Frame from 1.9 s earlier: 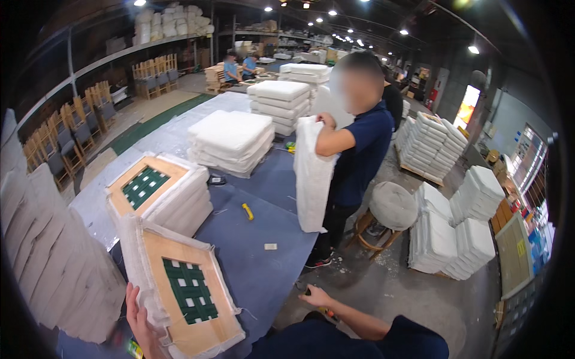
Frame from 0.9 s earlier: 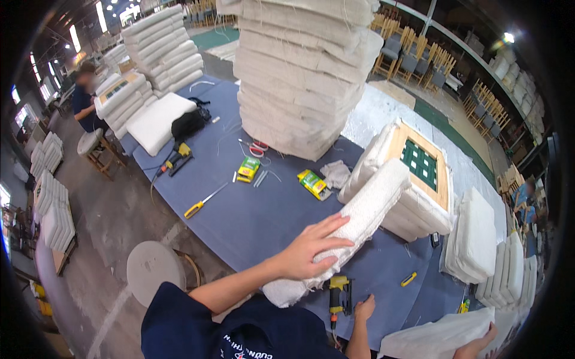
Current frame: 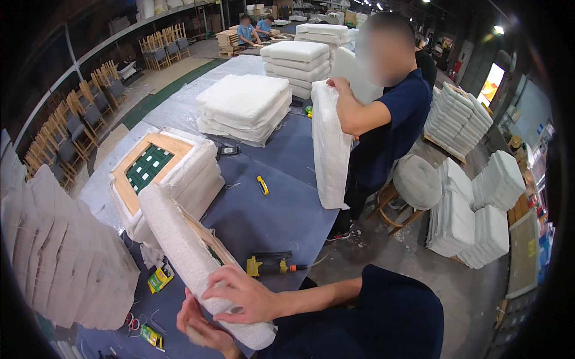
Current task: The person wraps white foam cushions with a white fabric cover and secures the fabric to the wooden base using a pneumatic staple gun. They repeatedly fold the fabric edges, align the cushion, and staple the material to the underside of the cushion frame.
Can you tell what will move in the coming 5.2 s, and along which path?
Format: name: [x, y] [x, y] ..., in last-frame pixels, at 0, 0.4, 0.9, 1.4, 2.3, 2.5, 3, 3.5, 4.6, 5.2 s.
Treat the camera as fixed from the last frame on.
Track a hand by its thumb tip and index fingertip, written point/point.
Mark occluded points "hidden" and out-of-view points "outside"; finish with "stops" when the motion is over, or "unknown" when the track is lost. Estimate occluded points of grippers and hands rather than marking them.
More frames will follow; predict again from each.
white seat cushion with wooden base: [199, 262] [200, 259] [205, 248] [196, 250] [187, 230] [189, 236] [179, 245] [175, 251] [159, 275] [164, 259]
small beige card: hidden [204, 329] [184, 304] [185, 314] hidden hidden [177, 318] [156, 308] [200, 305] [209, 304]
left hand: [195, 321]/[185, 304] [231, 319]/[214, 317] [213, 312]/[196, 299] [205, 307]/[196, 314] [208, 289]/[192, 299] [204, 303]/[183, 296] [183, 309]/[167, 294] [165, 309]/[155, 303] [193, 332]/[175, 324] [193, 324]/[173, 317]
right hand: [217, 320]/[211, 300] [238, 316]/[246, 306] [227, 312]/[239, 303] [216, 312]/[233, 307] [216, 293]/[226, 290] [213, 303]/[226, 300] [201, 312]/[217, 305] [185, 309]/[202, 304] [186, 305]/[186, 303] [200, 306]/[196, 304]

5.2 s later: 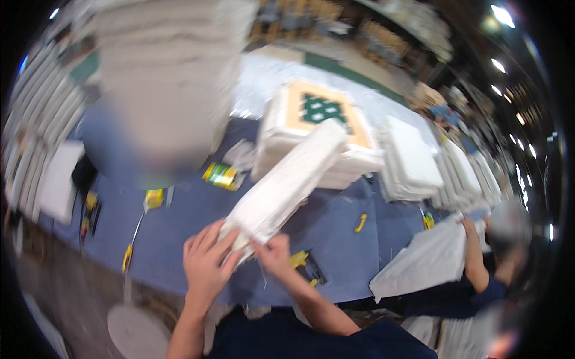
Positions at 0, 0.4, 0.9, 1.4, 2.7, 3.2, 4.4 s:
white seat cushion with wooden base: [283, 188] [283, 185] [290, 195] [294, 184] [276, 190] [267, 192] [273, 191]
small beige card: [235, 239] [220, 234] [233, 240] hidden [234, 230] [182, 221] hidden
left hand: [239, 254]/[234, 232] [228, 256]/[222, 234] [237, 246]/[229, 229] [237, 252]/[234, 230] [239, 246]/[229, 227] [186, 231]/[184, 215] [213, 233]/[209, 190]
right hand: [251, 243]/[250, 239] [239, 245]/[237, 241] [239, 247]/[240, 250] [249, 249]/[249, 246] [252, 240]/[248, 237] [230, 239]/[233, 243] [224, 234]/[229, 239]

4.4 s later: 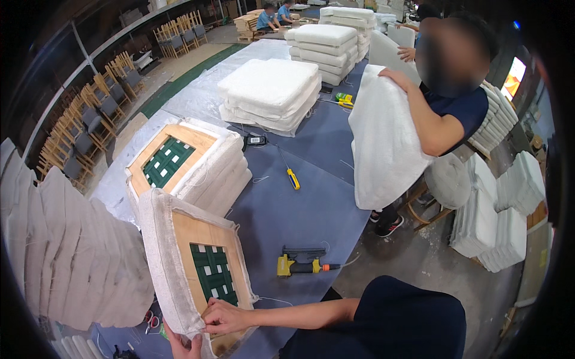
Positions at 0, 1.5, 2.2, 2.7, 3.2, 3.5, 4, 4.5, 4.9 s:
white seat cushion with wooden base: [196, 269] [198, 265] [202, 279] [203, 285] [203, 265] [204, 279] [214, 279] [231, 302] [223, 294]
yellow pneumatic staple gun: [300, 263] [300, 263] [296, 270] [260, 322] [239, 321] [265, 308] [310, 253] stops
left hand: [199, 339]/[167, 318] [197, 334]/[157, 316] [195, 323]/[159, 306] [205, 325]/[165, 307] [197, 323]/[174, 302] [190, 327]/[155, 304] [200, 318]/[162, 301] [304, 353]/[262, 350] [290, 333]/[254, 323]
right hand: [205, 332]/[213, 329] [273, 280]/[270, 262] [290, 280]/[280, 262] [269, 328]/[248, 315] [249, 326]/[231, 313] [261, 315]/[251, 299] [231, 312]/[222, 307] [284, 304]/[272, 309] [271, 305]/[266, 310]

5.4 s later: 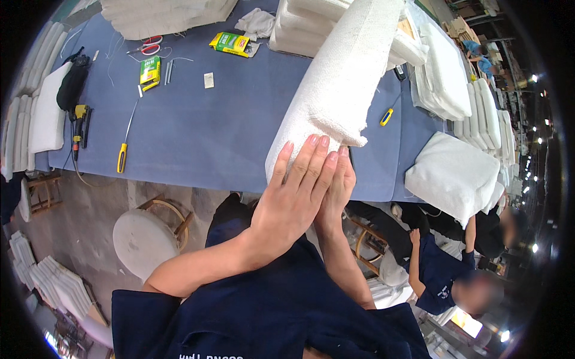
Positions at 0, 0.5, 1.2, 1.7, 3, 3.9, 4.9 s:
white seat cushion with wooden base: [332, 90] [323, 88] [275, 70] [285, 71] [294, 75] [330, 124] [380, 7]
yellow pneumatic staple gun: [344, 162] [344, 162] [344, 162] [334, 150] [285, 194] [369, 163] [369, 163]
left hand: [315, 194]/[329, 153] [250, 157]/[261, 120] [234, 168]/[239, 125] [243, 168]/[246, 124] [254, 197]/[259, 126] [284, 176]/[246, 113] [228, 251]/[227, 252]
right hand: [347, 152]/[323, 141] [331, 146]/[307, 133] [269, 138]/[260, 147] [328, 159]/[337, 141] [289, 206]/[281, 183] [386, 153]/[403, 101] [366, 29]/[380, 10]

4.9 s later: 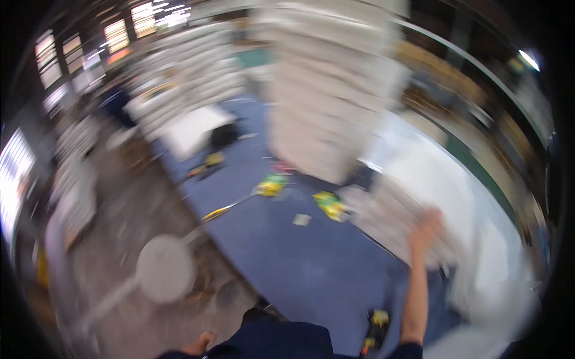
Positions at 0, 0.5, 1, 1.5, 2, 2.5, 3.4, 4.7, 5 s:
white seat cushion with wooden base: [431, 202] [425, 177] stops
white seat cushion with loose fabric cover: outside outside outside outside outside outside [189, 120] [296, 302] [371, 281]
left hand: [216, 330]/[214, 331] [250, 334]/[248, 331] [190, 283]/[194, 286] [184, 252]/[188, 256] [184, 234]/[187, 235] [178, 284]/[181, 287] [211, 140]/[241, 140] [234, 288]/[275, 262] [313, 277]/[343, 259]
right hand: [414, 221]/[427, 205] [416, 181]/[431, 171] outside outside outside outside unknown

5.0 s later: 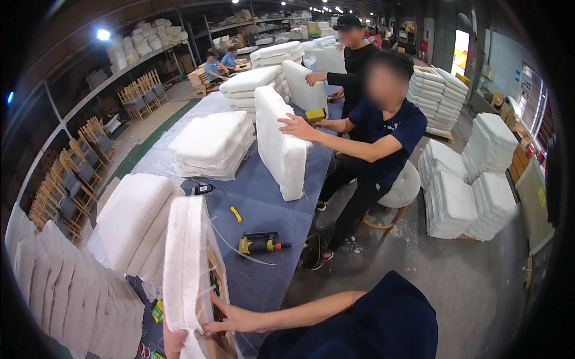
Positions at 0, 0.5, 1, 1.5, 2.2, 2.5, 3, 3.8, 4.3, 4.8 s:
yellow pneumatic staple gun: [260, 243] [260, 243] [260, 243] [260, 243] [260, 243] [260, 243] [260, 243] [260, 243] [255, 242] [215, 270]
white seat cushion with loose fabric cover: [193, 274] [195, 254] [191, 269] [188, 267] [175, 276] [171, 276] [174, 275] [180, 277] [179, 278] [168, 285]
left hand: [182, 331]/[174, 304] [198, 293]/[174, 268] [178, 315]/[180, 300] [208, 297]/[184, 267] [193, 308]/[176, 283] [191, 310]/[176, 284] [175, 310]/[160, 290] [164, 318]/[147, 304] [165, 317]/[143, 301] [177, 312]/[150, 299]
right hand: [206, 328]/[204, 294] [212, 292]/[223, 288] [216, 279]/[227, 291] [211, 280]/[215, 287] [199, 300]/[204, 302] [190, 301]/[194, 305] [196, 312]/[201, 312] [178, 322]/[183, 320] [258, 256]/[253, 239] [227, 280]/[220, 274]

